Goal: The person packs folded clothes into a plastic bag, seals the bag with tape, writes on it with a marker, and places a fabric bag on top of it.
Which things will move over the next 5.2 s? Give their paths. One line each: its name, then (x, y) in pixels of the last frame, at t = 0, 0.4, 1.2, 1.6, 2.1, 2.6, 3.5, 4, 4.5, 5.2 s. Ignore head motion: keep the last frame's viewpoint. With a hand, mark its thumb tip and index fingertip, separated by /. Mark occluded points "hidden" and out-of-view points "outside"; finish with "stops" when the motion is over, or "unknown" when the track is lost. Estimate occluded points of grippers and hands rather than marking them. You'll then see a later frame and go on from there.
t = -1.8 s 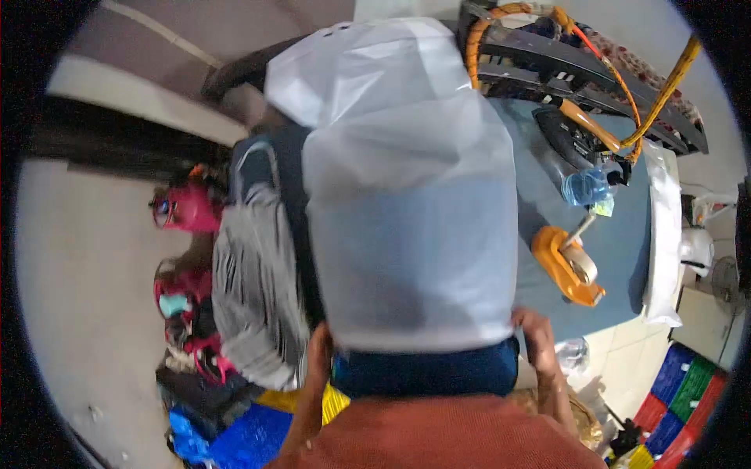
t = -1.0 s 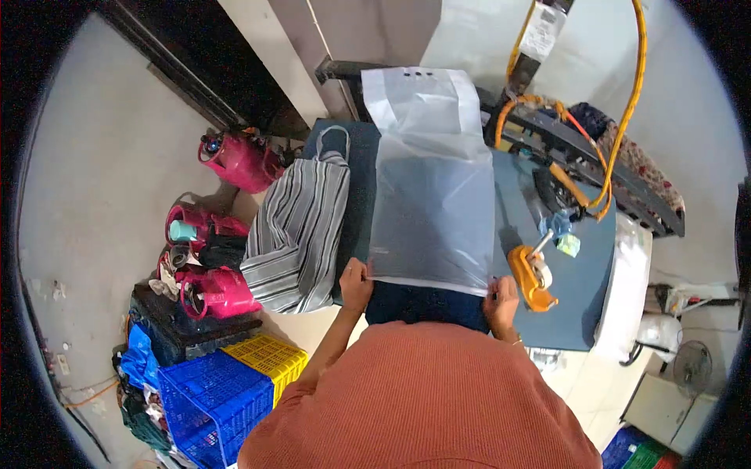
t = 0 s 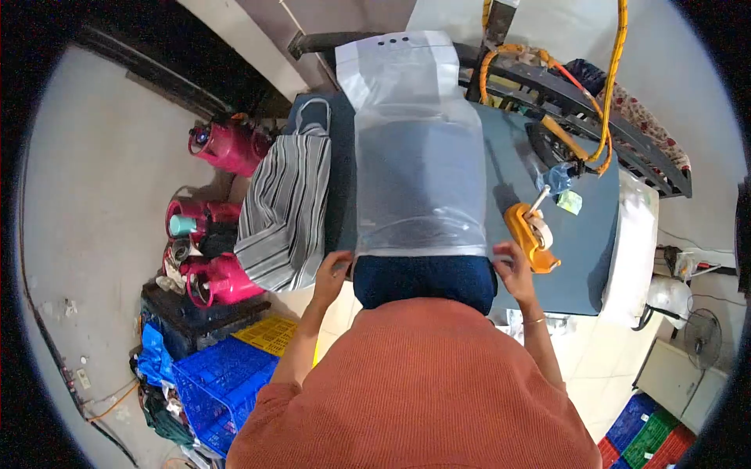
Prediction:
translucent plastic bag: (420, 178) (419, 169) (415, 200) (418, 210) (425, 211) (424, 209) (424, 196) (424, 203) (428, 224) (379, 116)
stack of folded dark clothes: (421, 213) (421, 213) (421, 213) (425, 214) (426, 208) (424, 202) (424, 202) (425, 209) (424, 200) (385, 192)
left hand: (348, 265)/(349, 254) (356, 247)/(357, 242) (373, 265)/(371, 262) (397, 279)/(404, 276) (433, 299)/(439, 293) (365, 282)/(360, 284) (368, 263)/(373, 258) (371, 283)/(371, 278) (316, 247)/(332, 270) (111, 50)/(124, 70)
right hand: (495, 261)/(495, 249) (492, 241)/(487, 233) (482, 284)/(479, 277) (408, 306)/(401, 282) (440, 300)/(445, 277) (482, 291)/(487, 284) (479, 262)/(480, 254) (475, 279)/(479, 271) (541, 187)/(545, 217) unknown

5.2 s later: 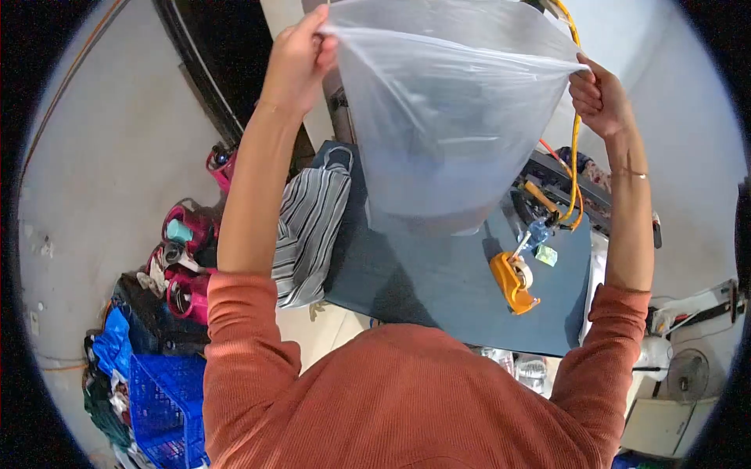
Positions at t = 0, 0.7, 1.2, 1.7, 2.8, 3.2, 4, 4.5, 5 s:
translucent plastic bag: (444, 117) (460, 164) (417, 186) (445, 246) (484, 242) (486, 241) (459, 176) (429, 202) (455, 185)
stack of folded dark clothes: (434, 164) (509, 148) (486, 188) (486, 188) (486, 188) (486, 188) (452, 177) (452, 199) (451, 210)
small green paper slip: (546, 254) (546, 254) (549, 254) (531, 132) hidden hidden hidden hidden hidden
left hand: (323, 15)/(325, 32) (351, 142)/(411, 158) (341, 167)/(359, 169) (380, 212)/(396, 194) (462, 128)/(471, 108) (452, 121)/(459, 102) (369, 212)/(379, 213) (338, 248)/(352, 234) (306, 172)/(306, 138)
right hand: (578, 57)/(596, 84) (600, 153)/(581, 194) (538, 259)/(545, 253) (555, 166)/(558, 153) (414, 181)/(412, 185) (426, 181)/(431, 180) (520, 182)/(515, 171) (514, 215)/(504, 205) (540, 228)/(547, 215)

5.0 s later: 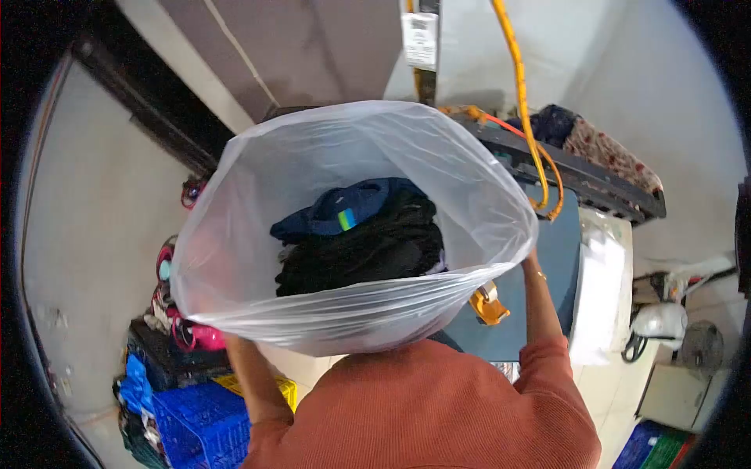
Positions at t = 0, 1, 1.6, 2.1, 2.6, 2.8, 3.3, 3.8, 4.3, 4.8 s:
translucent plastic bag: (352, 225) (342, 242) (342, 242) (355, 247) (356, 221) (363, 214) (355, 200) (355, 242) (349, 252) (370, 266)
clear blue spray bottle: hidden (524, 374) (580, 324) (535, 275) (539, 301) stops
left hand: (159, 303)/(172, 244) (190, 468)/outside (164, 339)/(165, 328) (208, 306)/(212, 294) (252, 236)/(255, 214) (326, 247)/(324, 216) (314, 106)/(311, 108) (365, 287)/(371, 270) (376, 315)/(389, 275) (388, 328)/(441, 314)
right hand: (507, 224)/(515, 207) (399, 327)/(457, 307) (578, 269)/(566, 236) (545, 260)/(571, 218) (448, 178)/(468, 173) (398, 191)/(393, 169) (340, 247)/(361, 214) (355, 266)/(361, 235) (382, 247)/(380, 229) (499, 309)/(502, 313)

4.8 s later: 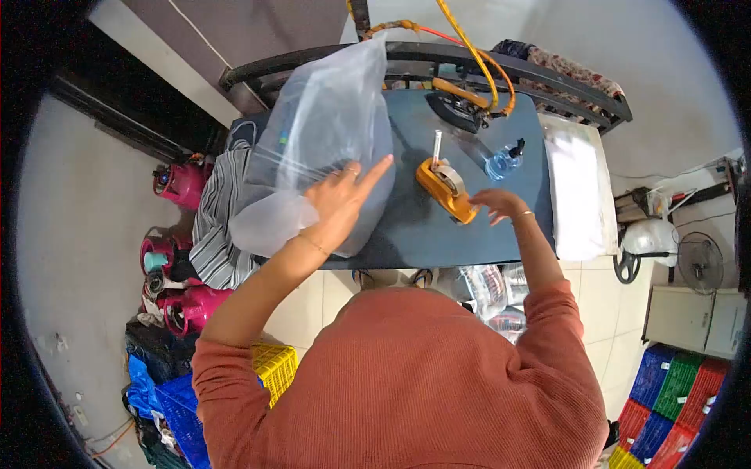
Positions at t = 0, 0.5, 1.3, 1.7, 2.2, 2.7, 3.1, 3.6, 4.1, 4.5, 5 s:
translucent plastic bag: (323, 152) (326, 153) (324, 150) (322, 154) (332, 153) (328, 157) (324, 158) (279, 157) (314, 152) (311, 154) (318, 157)
left hand: (344, 193)/(391, 158) (349, 195)/(381, 172) (373, 201)/(373, 196) (353, 230)/(346, 182) (350, 229)/(347, 184) (223, 221)/(214, 201) (245, 252)/(244, 234) (332, 240)/(325, 237) (399, 236)/(396, 225) (386, 237)/(384, 232) (387, 237)/(382, 238)
right hand: (470, 197)/(475, 204) (495, 231)/(496, 231) (375, 164)/(404, 170) (380, 164)/(397, 185) (388, 207)/(407, 221) (384, 39)/(390, 39) (395, 78)/(386, 82) (358, 160)/(359, 152) (358, 268)/(346, 250) (471, 201)/(477, 194) (494, 228)/(498, 228)

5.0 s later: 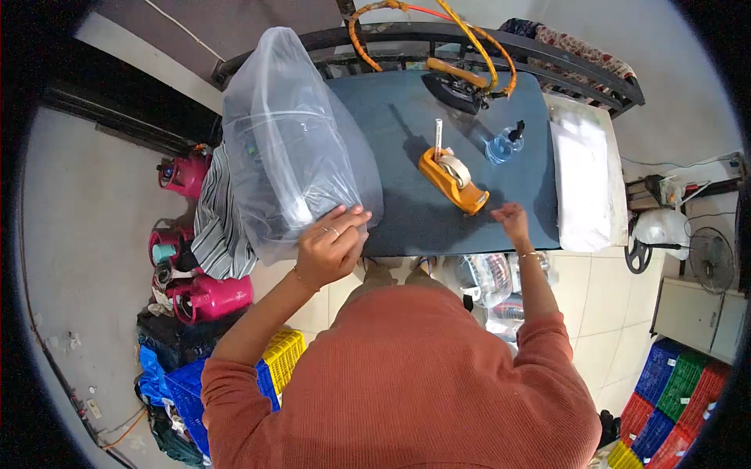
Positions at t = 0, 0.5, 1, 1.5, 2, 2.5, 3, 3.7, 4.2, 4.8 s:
translucent plastic bag: (296, 150) (288, 143) (284, 139) (277, 131) (290, 140) (302, 147) (254, 143) (258, 168) (243, 188) (224, 182)
left hand: (362, 233)/(357, 234) (363, 230)/(361, 228) (375, 224)/(365, 217) (298, 48)/(300, 28) (311, 51)/(299, 60) (318, 46)/(310, 54) (273, 31)/(261, 36) (280, 257)/(261, 217) (273, 226)/(279, 216) (232, 246)/(246, 225)
right hand: (494, 215)/(498, 215) (339, 173)/(380, 175) (465, 189)/(465, 194) (522, 197)/(527, 198) (305, 81)/(338, 93) (359, 125)/(360, 124) (295, 236)/(309, 240) (332, 208)/(298, 168) (321, 204)/(287, 179) (278, 201)/(269, 197)

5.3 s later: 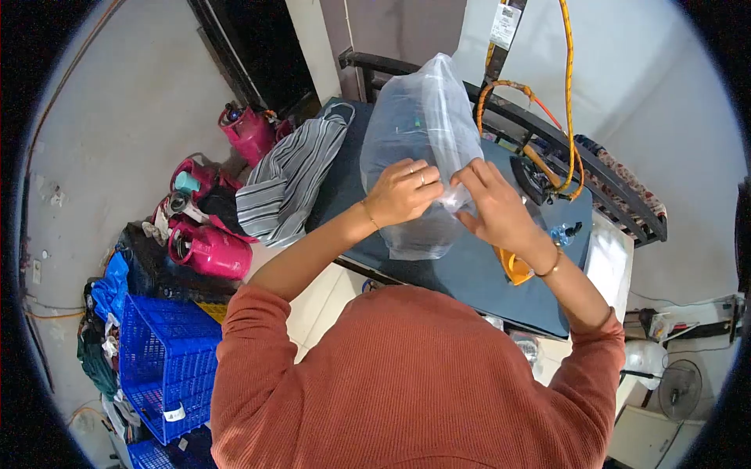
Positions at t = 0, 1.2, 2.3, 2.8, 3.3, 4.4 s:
translucent plastic bag: (422, 147) (441, 149) (495, 153) (473, 143) (463, 142) (442, 147)
stack of folded dark clothes: (417, 155) (417, 155) (417, 155) (417, 155) (417, 155) (441, 155)
left hand: (432, 197)/(431, 193) (468, 162)/(474, 152) (493, 186)/(514, 183) (500, 189)/(513, 187) (506, 201)/(513, 192) (429, 178)/(438, 165)
right hand: (468, 204)/(462, 182) (490, 159)/(493, 157) (537, 295)/(537, 298) (514, 168)/(518, 198) (510, 194)/(507, 190) (476, 186)/(465, 140)

